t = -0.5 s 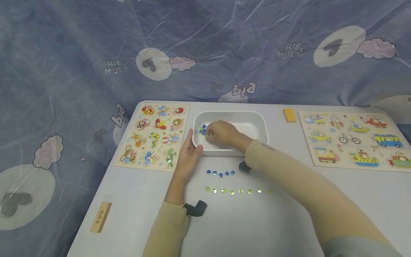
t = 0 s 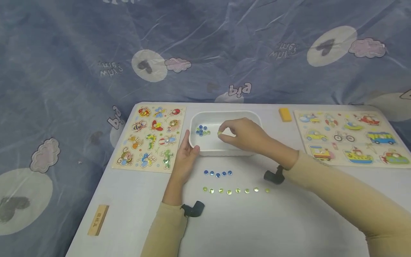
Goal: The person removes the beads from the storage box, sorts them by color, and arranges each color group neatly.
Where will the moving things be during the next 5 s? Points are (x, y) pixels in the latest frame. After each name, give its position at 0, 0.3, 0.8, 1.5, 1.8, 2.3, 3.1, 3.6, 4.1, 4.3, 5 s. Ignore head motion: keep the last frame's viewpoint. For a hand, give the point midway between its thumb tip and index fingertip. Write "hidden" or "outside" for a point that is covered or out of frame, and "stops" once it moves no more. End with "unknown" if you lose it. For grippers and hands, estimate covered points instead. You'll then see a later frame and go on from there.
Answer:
yellow-green glass bead: (220, 133) (249, 150) (278, 186) (277, 191) stops
yellow-green glass bead: (208, 133) (208, 133) (208, 133) (208, 133) (208, 133) (208, 133) (208, 133) (208, 132) (214, 130) (230, 137) (290, 184)
right hand: (225, 136) (253, 154) (282, 188) (281, 193) (281, 183) (254, 141) (215, 131) (213, 132) (220, 131) (235, 140) (295, 185)

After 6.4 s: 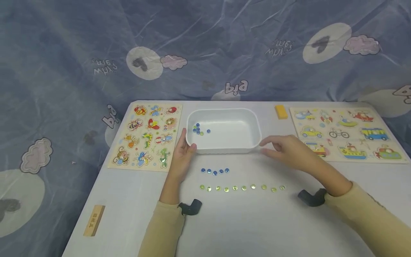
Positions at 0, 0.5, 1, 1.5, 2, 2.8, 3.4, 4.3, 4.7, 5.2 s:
blue glass bead: (209, 131) (209, 131) (209, 131) (208, 130) (216, 127) (238, 168) (234, 170) stops
right hand: (265, 150) (223, 131) (213, 130) (212, 131) (219, 130) (241, 170) (238, 173) (234, 147) (221, 134) (206, 131)

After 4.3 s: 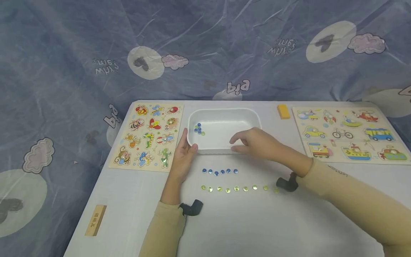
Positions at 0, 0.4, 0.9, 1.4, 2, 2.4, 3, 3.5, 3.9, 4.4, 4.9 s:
yellow-green glass bead: (203, 133) (203, 133) (203, 133) (203, 132) (211, 127) (251, 140) (294, 181) (298, 188) stops
right hand: (236, 147) (222, 134) (208, 131) (207, 133) (215, 128) (256, 143) (299, 183) (301, 191) (302, 192) (305, 177) (264, 140)

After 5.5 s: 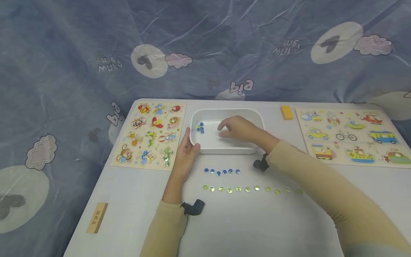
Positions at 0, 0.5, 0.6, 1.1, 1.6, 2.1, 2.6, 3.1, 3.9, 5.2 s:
blue glass bead: hidden hidden hidden hidden (206, 129) (229, 130) (252, 160) (247, 169) (243, 171) (243, 171)
right hand: (224, 133) (208, 132) (207, 131) (207, 132) (212, 131) (234, 131) (257, 162) (251, 170) (249, 152) (207, 148)

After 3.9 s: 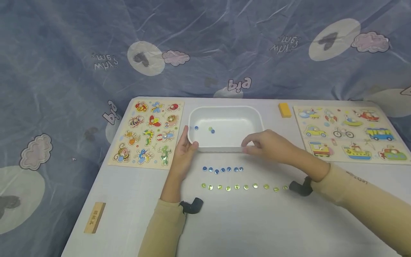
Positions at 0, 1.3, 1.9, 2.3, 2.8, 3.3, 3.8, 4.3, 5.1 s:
blue glass bead: (201, 133) (201, 133) (201, 133) (194, 136) (203, 131) (250, 152) (253, 169) (250, 169) (249, 169)
right hand: (247, 151) (206, 147) (205, 140) (201, 138) (209, 134) (253, 157) (257, 173) (254, 172) (248, 141)

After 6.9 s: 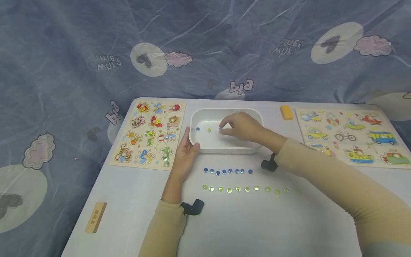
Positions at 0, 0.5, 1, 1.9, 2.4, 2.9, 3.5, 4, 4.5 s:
blue glass bead: (221, 128) (252, 136) (269, 160) (261, 170) stops
right hand: (225, 130) (256, 140) (273, 165) (265, 175) (265, 172) (266, 148) (233, 132) (218, 131) (213, 131)

